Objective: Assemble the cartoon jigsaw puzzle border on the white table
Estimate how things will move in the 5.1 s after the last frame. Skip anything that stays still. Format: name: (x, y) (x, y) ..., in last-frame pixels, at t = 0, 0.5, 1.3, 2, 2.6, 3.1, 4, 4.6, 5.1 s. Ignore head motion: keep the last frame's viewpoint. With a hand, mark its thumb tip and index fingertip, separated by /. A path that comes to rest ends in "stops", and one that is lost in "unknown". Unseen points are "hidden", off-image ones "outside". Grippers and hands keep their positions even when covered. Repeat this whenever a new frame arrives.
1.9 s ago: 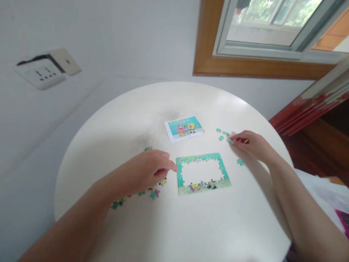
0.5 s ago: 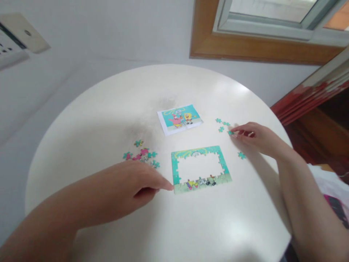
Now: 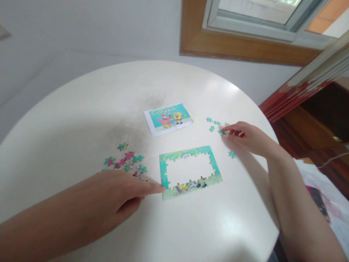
left hand: (138, 195)/(162, 194) (134, 183)/(152, 176) (137, 188)/(159, 186) (138, 188)/(159, 184) (139, 176)/(160, 167) (141, 171)/(157, 166) (146, 155)/(151, 157) (145, 155)/(153, 157) (146, 159)/(157, 158)
right hand: (229, 136)/(221, 133) (228, 137)/(221, 133) (230, 137)/(221, 133) (229, 136)/(221, 134) (230, 137)/(221, 133) (235, 136)/(222, 130) (222, 131)/(215, 126) (212, 131)/(211, 130) (212, 132)/(212, 131)

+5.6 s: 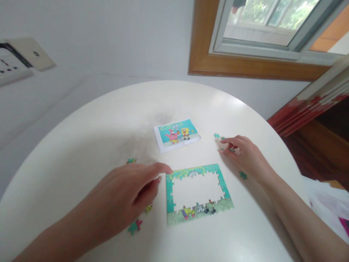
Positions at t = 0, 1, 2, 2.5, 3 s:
small turquoise jigsaw piece: (221, 150) (224, 150) (225, 151) (211, 161) (180, 178)
left hand: (155, 179)/(166, 176) (156, 179)/(165, 176) (154, 181)/(168, 177) (158, 184)/(169, 182) (157, 186)/(166, 189)
right hand: (223, 149)/(221, 146) (228, 152)/(222, 147) (228, 153)/(224, 154) (213, 163)/(210, 159) (186, 180)/(179, 180)

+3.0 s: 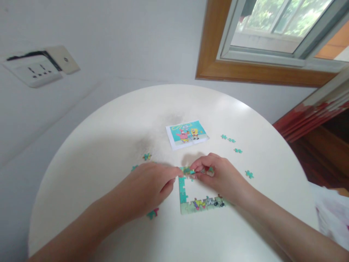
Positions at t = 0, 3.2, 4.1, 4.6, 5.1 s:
small turquoise jigsaw piece: (191, 172) (187, 179) stops
right hand: (196, 175)/(191, 175) (197, 194)/(187, 186) (200, 191)/(188, 185) stops

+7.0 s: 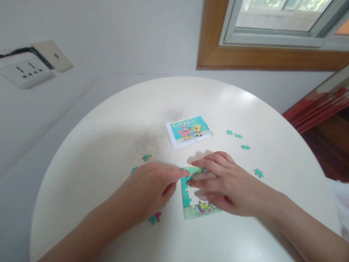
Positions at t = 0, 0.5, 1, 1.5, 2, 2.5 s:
left hand: (172, 181)/(187, 178) (167, 181)/(180, 185) unknown
right hand: (203, 197)/(191, 189) (202, 200)/(189, 187) (202, 199)/(190, 185) (205, 190)/(190, 186) stops

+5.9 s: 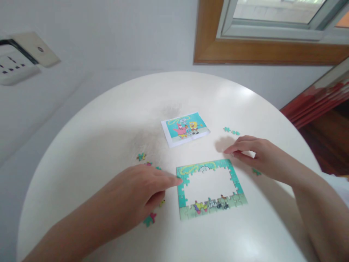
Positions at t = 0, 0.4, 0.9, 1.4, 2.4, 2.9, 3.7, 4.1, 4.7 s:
left hand: (161, 188)/(181, 186) (161, 192)/(185, 186) (161, 193)/(185, 186) (161, 191)/(185, 185) (174, 182)/(178, 169) (177, 184)/(180, 170) (173, 176)/(173, 169) (176, 173)/(174, 174) (175, 175)/(173, 172)
right hand: (233, 153)/(226, 158) (233, 154)/(224, 158) (233, 155)/(226, 158) (234, 155)/(226, 158) (237, 151)/(228, 151) (240, 149)/(232, 148) (277, 118)/(266, 114) (215, 169)/(205, 166) (188, 188)/(187, 181)

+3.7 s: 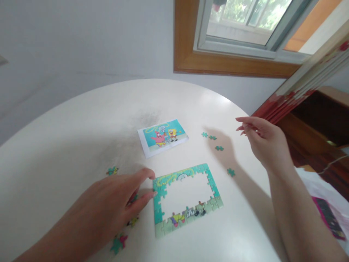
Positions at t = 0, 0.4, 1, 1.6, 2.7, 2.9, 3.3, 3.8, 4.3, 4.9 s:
small turquoise jigsaw piece: (162, 192) (162, 192) (163, 193) (162, 194) (163, 194) (164, 194) (163, 194) (163, 194) (197, 143) (204, 141)
right hand: (243, 125)/(235, 121) (189, 179)/(180, 176) (164, 202)/(165, 194) (161, 202)/(168, 200) (168, 203)/(162, 200) (166, 203)/(163, 200) (166, 202)/(163, 199) (164, 201)/(160, 195) (203, 145)/(198, 146) (217, 139)/(212, 136)

